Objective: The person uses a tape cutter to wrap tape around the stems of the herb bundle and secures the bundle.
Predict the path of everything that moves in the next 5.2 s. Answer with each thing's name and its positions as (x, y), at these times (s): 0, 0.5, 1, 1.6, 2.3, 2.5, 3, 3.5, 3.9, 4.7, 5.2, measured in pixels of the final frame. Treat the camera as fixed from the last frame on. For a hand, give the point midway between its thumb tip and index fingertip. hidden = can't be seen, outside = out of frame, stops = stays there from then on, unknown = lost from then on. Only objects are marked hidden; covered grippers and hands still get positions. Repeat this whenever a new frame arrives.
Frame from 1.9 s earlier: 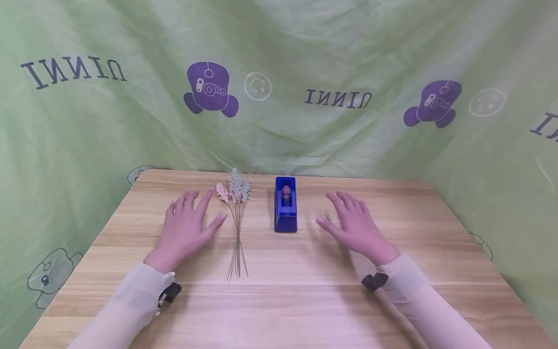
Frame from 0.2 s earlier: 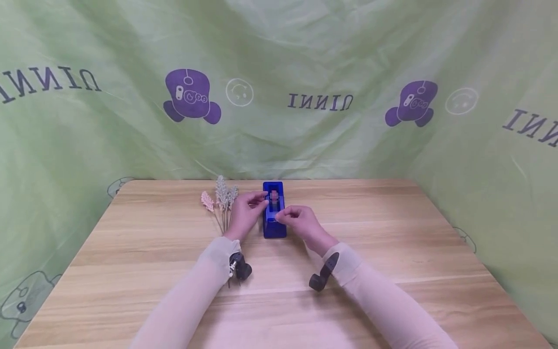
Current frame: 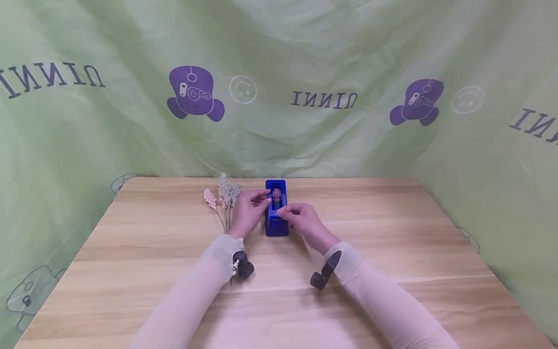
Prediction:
strip of clear tape: (277, 207) (277, 207) (278, 212) (278, 216) (280, 226) (281, 227) (281, 232) (281, 235) stops
left hand: (270, 196) (270, 195) (270, 195) (270, 196) (270, 196) (270, 196) (270, 196) (270, 196) (270, 196) (242, 202) (227, 245)
right hand: (279, 215) (278, 217) (280, 225) (282, 237) (284, 249) (284, 252) (285, 260) (288, 268) stops

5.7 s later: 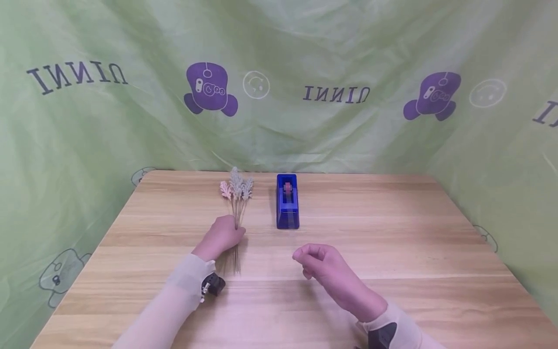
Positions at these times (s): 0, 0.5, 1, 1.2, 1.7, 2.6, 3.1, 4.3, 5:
bundle of pink and grey herb sprigs: (237, 212) (234, 212) (233, 209) (234, 209) (232, 210) (223, 196) (216, 215) (298, 242) (321, 237)
left hand: (237, 234) (233, 231) (228, 224) (226, 225) (223, 230) (210, 216) (183, 236) (261, 253) (286, 247)
right hand: (295, 262) (296, 264) (294, 265) (293, 266) (292, 266) (294, 262) (299, 255) (299, 248) (293, 255)

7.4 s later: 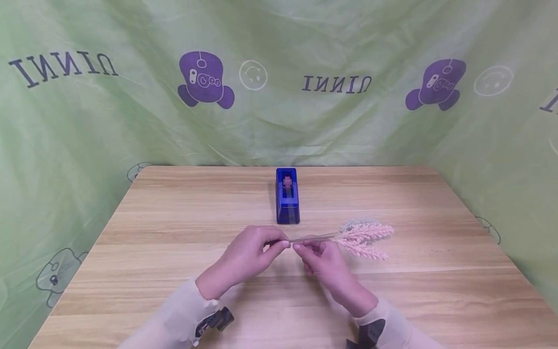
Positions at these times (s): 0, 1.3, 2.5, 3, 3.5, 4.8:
right hand: (294, 249) (295, 249) (299, 260) (295, 244) (297, 243) (299, 249)

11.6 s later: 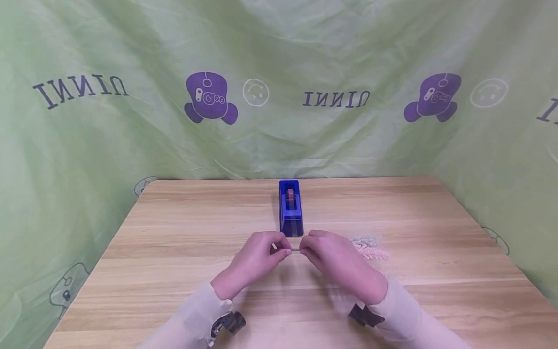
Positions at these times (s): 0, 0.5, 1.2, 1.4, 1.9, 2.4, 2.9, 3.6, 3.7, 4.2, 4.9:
bundle of pink and grey herb sprigs: (325, 250) (324, 246) (323, 244) (323, 245) (323, 244) (322, 245) (322, 244) (322, 244) (322, 244) (321, 240) (322, 238)

